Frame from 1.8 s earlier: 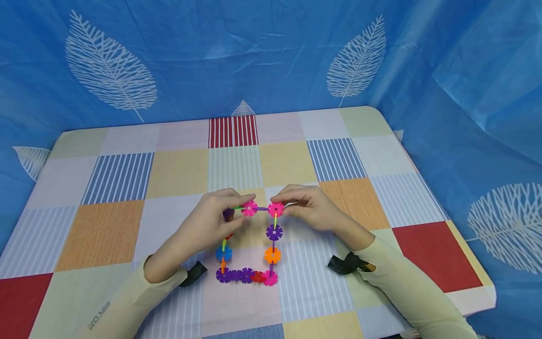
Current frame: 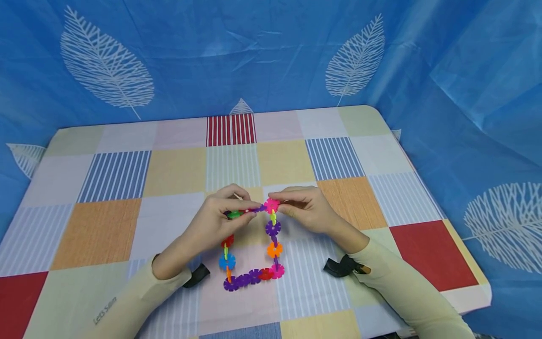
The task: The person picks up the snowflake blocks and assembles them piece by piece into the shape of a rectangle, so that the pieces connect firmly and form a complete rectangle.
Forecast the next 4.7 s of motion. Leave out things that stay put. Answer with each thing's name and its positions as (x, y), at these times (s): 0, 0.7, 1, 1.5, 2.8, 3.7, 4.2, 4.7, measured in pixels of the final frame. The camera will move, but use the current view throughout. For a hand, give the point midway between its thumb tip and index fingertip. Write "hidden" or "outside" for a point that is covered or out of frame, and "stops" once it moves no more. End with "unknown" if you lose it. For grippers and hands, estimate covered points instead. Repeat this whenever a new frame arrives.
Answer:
multicolored snowflake block rectangle: (252, 245) (251, 251) (250, 252) (252, 242) (260, 217) (258, 204) (244, 190) (242, 175)
left hand: (258, 213) (259, 218) (261, 220) (251, 206) (234, 239) (229, 226) (204, 190) (212, 183)
right hand: (275, 205) (274, 212) (275, 213) (278, 206) (265, 185) (273, 174) stops

